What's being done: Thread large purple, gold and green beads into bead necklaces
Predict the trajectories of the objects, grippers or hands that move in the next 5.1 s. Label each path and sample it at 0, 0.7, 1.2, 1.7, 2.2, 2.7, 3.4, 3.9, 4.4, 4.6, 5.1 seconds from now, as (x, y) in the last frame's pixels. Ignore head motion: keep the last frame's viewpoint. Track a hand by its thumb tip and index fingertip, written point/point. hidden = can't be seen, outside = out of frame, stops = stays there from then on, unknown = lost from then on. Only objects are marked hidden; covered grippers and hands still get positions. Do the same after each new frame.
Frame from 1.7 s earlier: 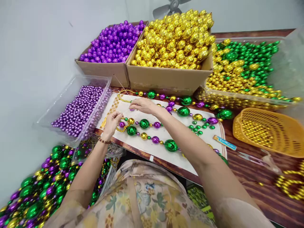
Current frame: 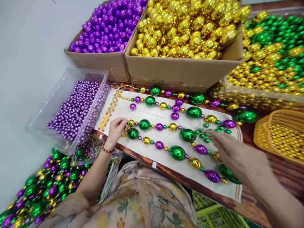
purple, gold and green bead necklace: (173, 139) (159, 138) (165, 138) (169, 140) (170, 140) (168, 139) (163, 138) stops
pink-handled scissors: hidden (140, 114) (248, 148) (261, 171) stops
left hand: (128, 120)/(127, 124) (124, 119)/(124, 124) (124, 118)/(124, 120) (129, 117)/(129, 119) (123, 115)/(123, 119) (124, 116)/(123, 121) (122, 116)/(123, 118) (124, 118)/(122, 122) (125, 119)/(124, 121) (125, 116)/(126, 119) (119, 111)/(120, 112)

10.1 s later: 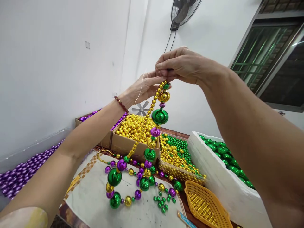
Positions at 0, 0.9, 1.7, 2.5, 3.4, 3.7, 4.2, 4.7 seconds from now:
purple, gold and green bead necklace: (143, 152) (132, 163) (124, 176) (121, 188) (121, 194) (120, 196) (120, 194) (121, 193)
left hand: (166, 78)/(169, 76) (156, 114)/(151, 115) (139, 145)/(137, 145) (134, 164)/(132, 164) (126, 174)/(124, 176) (126, 175)/(124, 177) (127, 174)/(125, 173) (127, 171)/(123, 172)
right hand: (157, 69)/(161, 71) (153, 101)/(155, 105) (137, 152)/(132, 153) (130, 170)/(126, 168) (127, 168)/(127, 176) (128, 172)/(128, 176) (129, 170)/(128, 172) (125, 172)/(123, 176)

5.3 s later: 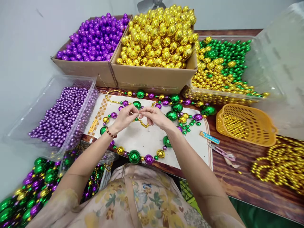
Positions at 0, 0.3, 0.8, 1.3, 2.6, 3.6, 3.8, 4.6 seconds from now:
left hand: (138, 114)/(136, 115) (138, 112)/(137, 115) (138, 112)/(136, 114) (136, 109)/(132, 111) (141, 117)/(137, 115) (137, 117)/(132, 115) (137, 115)/(132, 114) (133, 109)/(130, 110)
right hand: (141, 112)/(139, 113) (138, 113)/(138, 114) (151, 105)/(152, 105) (151, 111)/(153, 110) (133, 96)/(133, 94) (138, 117)/(138, 120) (138, 114)/(136, 114) (148, 110)/(149, 110)

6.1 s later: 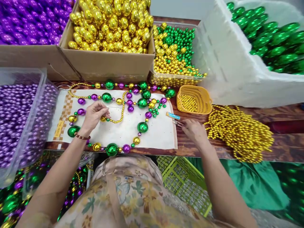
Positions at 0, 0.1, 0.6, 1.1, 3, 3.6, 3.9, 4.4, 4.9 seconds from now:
purple, gold and green bead necklace: (114, 125) (115, 125) (113, 127) (111, 127) (117, 126) (113, 127) (118, 126) (117, 124) (119, 121)
pink-handled scissors: (181, 125) (180, 123) (151, 117) (120, 116) (155, 116) (177, 127) stops
blue and orange lighter: (173, 116) (173, 116) (173, 116) (173, 116) (173, 116) (173, 116) (173, 116) (180, 113) (128, 126)
left hand: (111, 108)/(106, 108) (111, 107)/(106, 107) (113, 106)/(108, 106) (113, 104)/(109, 106) (60, 161)/(62, 165) (100, 126)/(109, 121) (104, 123)/(110, 120) (110, 123)/(111, 116) (114, 121)/(114, 113)
right hand: (185, 125)/(183, 123) (184, 127)/(182, 125) (152, 122)/(149, 119) (122, 118)/(120, 117) (149, 121)/(145, 118) (129, 111)/(127, 112) (173, 114)/(172, 113) (175, 117)/(175, 114) (124, 128)/(122, 127)

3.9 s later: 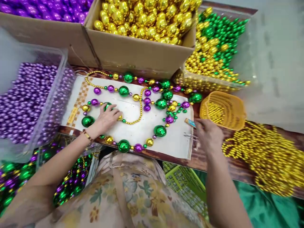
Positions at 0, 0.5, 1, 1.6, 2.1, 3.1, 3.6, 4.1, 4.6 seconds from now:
purple, gold and green bead necklace: (129, 124) (129, 122) (133, 120) (134, 120) stops
blue and orange lighter: (191, 123) (201, 122) (142, 127) (137, 131) (135, 132) (134, 132) (134, 132) (189, 117) (189, 120)
left hand: (115, 118)/(122, 116) (122, 119)/(123, 112) (128, 118)/(129, 110) (126, 121)/(130, 112) (127, 120)/(130, 112) (126, 121)/(130, 113) (126, 121)/(130, 113) (124, 109)/(125, 100) (114, 90)/(114, 79)
right hand: (192, 122)/(190, 120) (194, 125)/(194, 122) (138, 129)/(135, 127) (139, 120)/(132, 131) (137, 121)/(131, 130) (138, 121)/(132, 131) (139, 122)/(131, 130) (187, 119)/(187, 120) (189, 117)/(189, 115)

